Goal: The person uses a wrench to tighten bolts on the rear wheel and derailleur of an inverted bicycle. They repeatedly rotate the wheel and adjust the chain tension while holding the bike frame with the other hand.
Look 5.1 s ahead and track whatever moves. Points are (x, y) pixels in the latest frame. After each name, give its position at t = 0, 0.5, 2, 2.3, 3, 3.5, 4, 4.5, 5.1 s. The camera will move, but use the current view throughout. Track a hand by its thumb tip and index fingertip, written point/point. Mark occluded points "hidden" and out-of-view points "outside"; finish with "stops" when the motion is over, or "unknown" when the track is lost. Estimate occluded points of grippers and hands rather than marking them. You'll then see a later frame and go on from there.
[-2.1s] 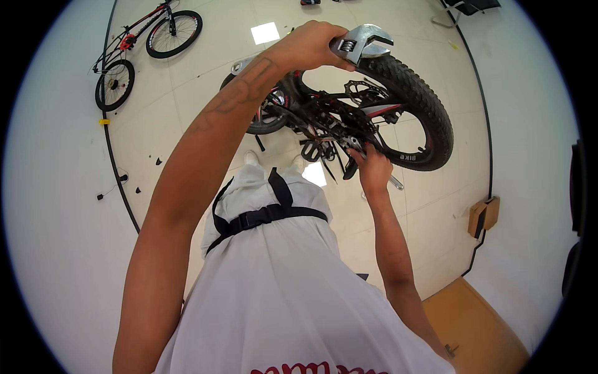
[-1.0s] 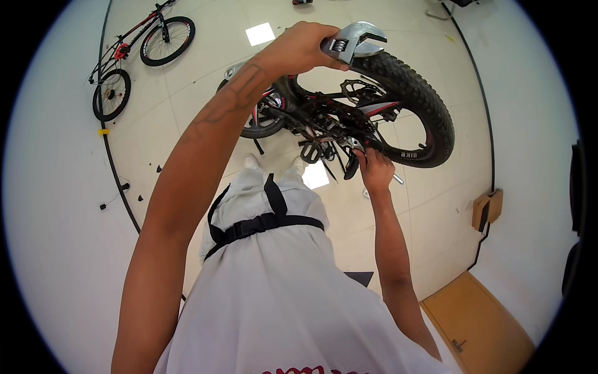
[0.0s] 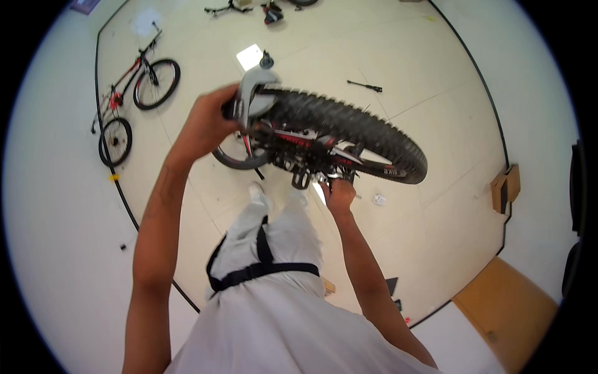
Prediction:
large silver adjustable wrench: (239, 105) (204, 159) (264, 90) (276, 83) (272, 93) (277, 89) (270, 91) (265, 90) (260, 89)
smaller silver wrench: (336, 187) hidden (325, 208) (324, 208) hidden hidden hidden hidden hidden
left hand: (250, 127)/(250, 95) (215, 174)/(223, 142) (294, 120)/(276, 111) (305, 117)/(290, 108) (302, 121)/(304, 114) (301, 125)/(304, 115) (302, 133)/(301, 119) (302, 128)/(296, 116) (298, 121)/(294, 111)
right hand: (320, 184)/(331, 185) (306, 218)/(308, 209) (303, 214)/(312, 210) (302, 211)/(310, 206) (303, 202)/(310, 195) (303, 193)/(309, 181) (304, 191)/(314, 177) stops

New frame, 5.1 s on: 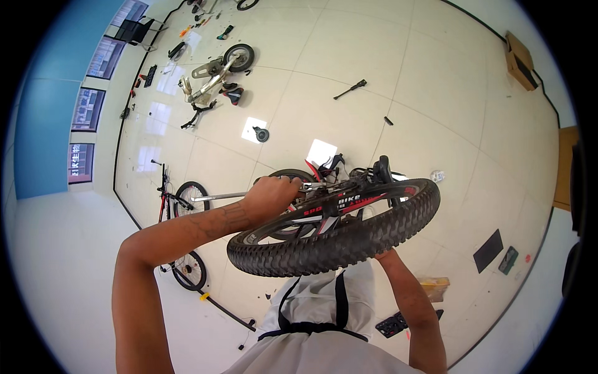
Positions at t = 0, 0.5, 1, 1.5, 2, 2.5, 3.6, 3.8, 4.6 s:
large silver adjustable wrench: (250, 194) (251, 181) (255, 179) (255, 178) (263, 189) (271, 203) (278, 205) (278, 207) (283, 206)
smaller silver wrench: hidden hidden hidden hidden (379, 236) (382, 246) stops
black and red bicycle with three-spoke wheels: (332, 198) (329, 189) (329, 192) (326, 189) (330, 193) (336, 197) (340, 206) stops
left hand: (299, 195)/(291, 188) (299, 183)/(293, 175) (304, 182)/(296, 173) (302, 182)/(293, 172) (298, 195)/(296, 184) (292, 207)/(294, 198) (292, 217)/(299, 197) (292, 216)/(298, 199) (295, 212)/(298, 203)
right hand: (354, 238)/(356, 220) (353, 234)/(355, 217) (352, 233)/(356, 213) (356, 236)/(358, 219) (362, 249)/(364, 241) (362, 256)/(368, 254) stops

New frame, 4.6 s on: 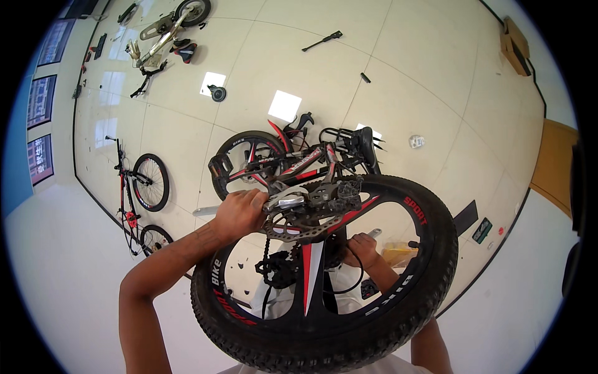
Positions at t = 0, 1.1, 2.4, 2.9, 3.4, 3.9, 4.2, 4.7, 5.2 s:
large silver adjustable wrench: (245, 205) (243, 176) (243, 141) (220, 153) (206, 191) (203, 175) (215, 150) (239, 123) (238, 122)
left hand: (260, 210)/(263, 200) (273, 182)/(267, 186) (286, 181)/(267, 168) (270, 191)/(261, 180) (274, 203)/(260, 192) (265, 193)/(256, 182) (261, 188)/(254, 171) (269, 176)/(264, 156) (269, 175)/(262, 157)

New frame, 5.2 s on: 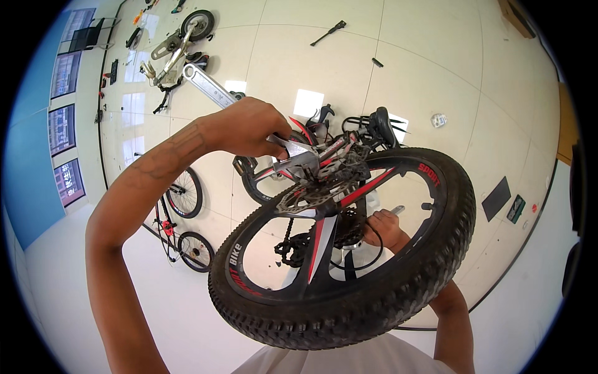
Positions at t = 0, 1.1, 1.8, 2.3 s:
large silver adjustable wrench: (245, 114) (247, 123) (253, 127) (257, 125)

